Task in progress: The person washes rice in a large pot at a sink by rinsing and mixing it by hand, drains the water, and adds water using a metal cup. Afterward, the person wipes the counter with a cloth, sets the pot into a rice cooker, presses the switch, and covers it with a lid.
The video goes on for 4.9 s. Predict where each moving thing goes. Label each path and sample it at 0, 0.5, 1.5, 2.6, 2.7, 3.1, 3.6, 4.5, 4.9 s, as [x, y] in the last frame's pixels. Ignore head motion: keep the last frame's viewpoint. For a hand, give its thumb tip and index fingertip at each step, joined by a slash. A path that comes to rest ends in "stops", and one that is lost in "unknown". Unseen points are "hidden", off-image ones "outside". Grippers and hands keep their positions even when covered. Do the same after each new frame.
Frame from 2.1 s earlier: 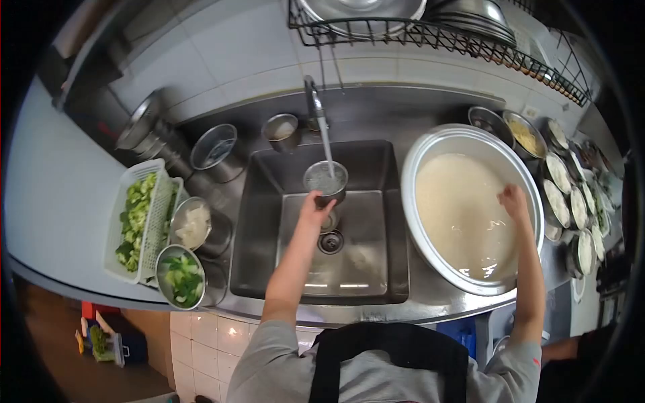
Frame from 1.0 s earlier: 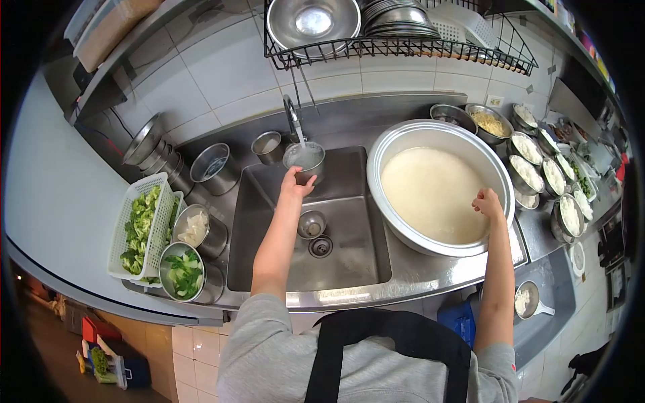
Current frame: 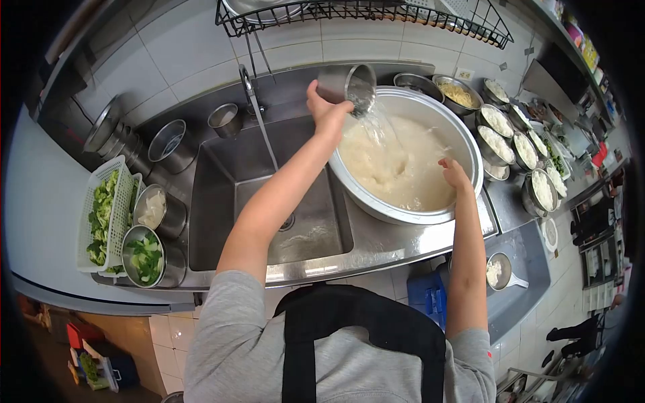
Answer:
stainless steel cup: [347, 88] [267, 102] [273, 140] [266, 130] [268, 128] [264, 127] [266, 129] [263, 138] [266, 134]
left hand: [347, 103]/[314, 81] [281, 119]/[248, 113] [270, 140]/[272, 146] [266, 129]/[265, 135] [266, 127]/[266, 135] [264, 125]/[264, 133] [265, 129]/[264, 137] [263, 138]/[262, 145] [265, 135]/[262, 141]
right hand: [448, 170]/[440, 161] [448, 170]/[443, 157] [447, 169]/[443, 155] [445, 148]/[435, 141] [446, 148]/[435, 140] [448, 148]/[436, 137] [443, 149]/[435, 139] stops

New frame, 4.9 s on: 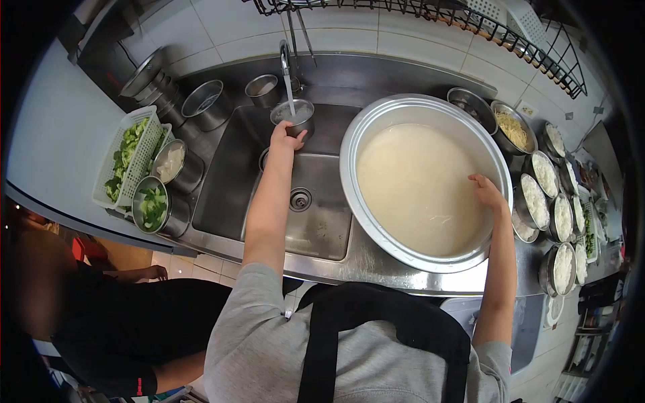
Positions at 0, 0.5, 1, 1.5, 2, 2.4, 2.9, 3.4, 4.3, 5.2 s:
stainless steel cup: [293, 117] [291, 111] [293, 107] [291, 107] [312, 86] [385, 101] [333, 78] [289, 127] [286, 128] [295, 133]
left hand: [291, 118]/[289, 123] [290, 112]/[289, 117] [291, 110]/[290, 116] [290, 110]/[289, 116] [308, 93]/[307, 98] [376, 119]/[345, 90] [336, 112]/[303, 80] [289, 129]/[289, 133] [285, 131]/[289, 134] [293, 135]/[292, 138]
right hand: [472, 188]/[469, 174] [475, 186]/[471, 175] [474, 187]/[470, 176] [478, 189]/[470, 177] [478, 186]/[470, 176] [470, 174]/[470, 175] [472, 173]/[473, 174] [470, 176]/[473, 175] [469, 181]/[472, 178] [468, 183]/[471, 178]

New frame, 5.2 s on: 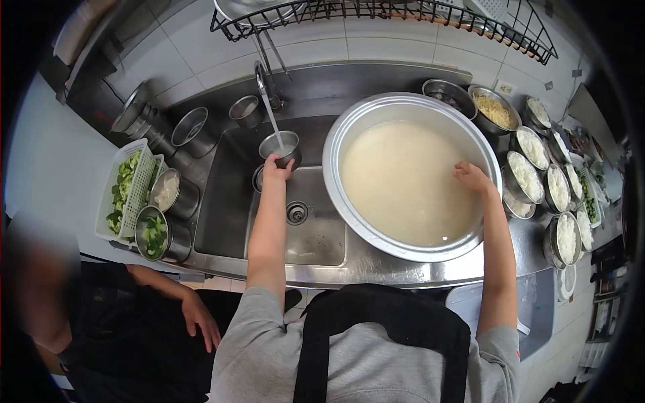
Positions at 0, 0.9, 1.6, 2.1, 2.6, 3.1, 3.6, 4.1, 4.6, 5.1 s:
stainless steel cup: [280, 149] [280, 145] [279, 141] [276, 135] [274, 133] [274, 135] [275, 138] [295, 107] [357, 117] [265, 121]
left hand: [279, 151]/[279, 154] [278, 148]/[278, 150] [276, 144]/[279, 147] [273, 140]/[274, 142] [272, 136]/[278, 141] [271, 141]/[274, 143] [274, 142]/[276, 145] [289, 122]/[287, 118] [355, 138]/[324, 104] [280, 140]/[246, 138]

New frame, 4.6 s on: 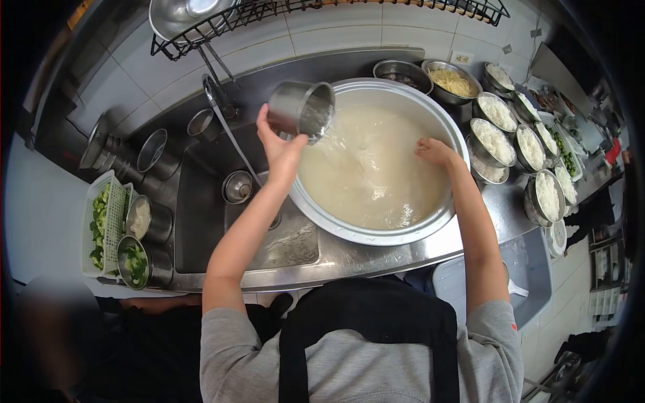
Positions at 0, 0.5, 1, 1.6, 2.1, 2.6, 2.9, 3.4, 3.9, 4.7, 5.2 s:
stainless steel cup: [301, 111] [215, 133] [245, 162] [246, 157] [244, 156] [243, 156] [241, 153] [237, 146] [292, 92] [281, 22] hidden
left hand: [303, 132]/[267, 105] [232, 149]/[200, 152] [242, 165]/[246, 170] [244, 160]/[247, 165] [242, 159]/[245, 162] [242, 158]/[245, 162] [239, 155]/[243, 160] [235, 151]/[236, 152] [292, 114]/[250, 86] [287, 84]/[237, 15] [182, 139]/[153, 126]

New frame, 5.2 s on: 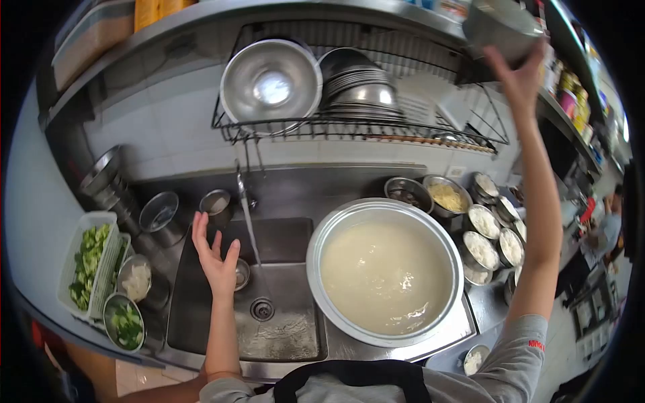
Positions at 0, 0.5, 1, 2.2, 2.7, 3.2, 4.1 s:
pink cloth: hidden hidden hidden [555, 236] [555, 236] [555, 236] [568, 242]
left hand: [237, 238]/[207, 212] [272, 221]/[271, 218] [253, 182]/[260, 180] [559, 367]/[564, 354] unknown
right hand: [484, 46]/[538, 31] [493, 38]/[504, 38] [563, 330]/[578, 316] unknown

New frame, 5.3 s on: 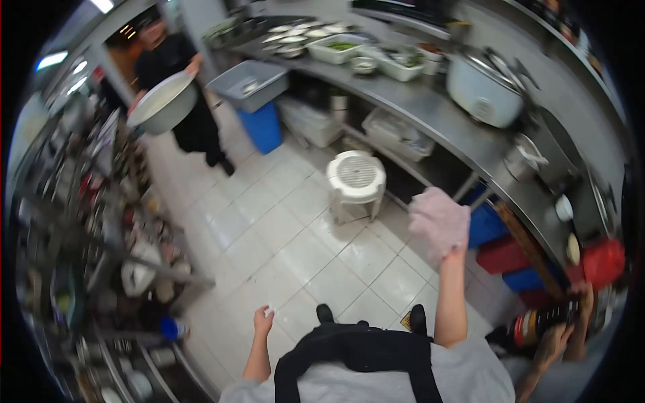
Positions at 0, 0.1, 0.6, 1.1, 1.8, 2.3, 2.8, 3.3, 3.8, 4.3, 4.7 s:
pink cloth: [439, 222] [456, 217] [366, 239] [249, 192] [388, 290] [405, 290] [433, 212] [445, 159] [450, 124] [440, 117] [440, 117]
left hand: [275, 312]/[269, 306] [276, 352]/[271, 348] [266, 346]/[259, 341] [206, 373]/[201, 371] [208, 346]/[208, 339] [220, 342]/[221, 335] [227, 299]/[229, 292] [268, 237]/[269, 231] [259, 210]/[258, 207] [271, 161]/[265, 163] [290, 138]/[290, 140]
right hand: [452, 202]/[435, 189] [444, 208]/[440, 190] [385, 226]/[354, 220] [245, 176]/[230, 172] [324, 268]/[344, 246] [354, 322]/[376, 327] [375, 380]/[388, 381] [343, 326]/[346, 329] [437, 86]/[453, 83] [376, 205]/[382, 211] [374, 217]/[381, 223]

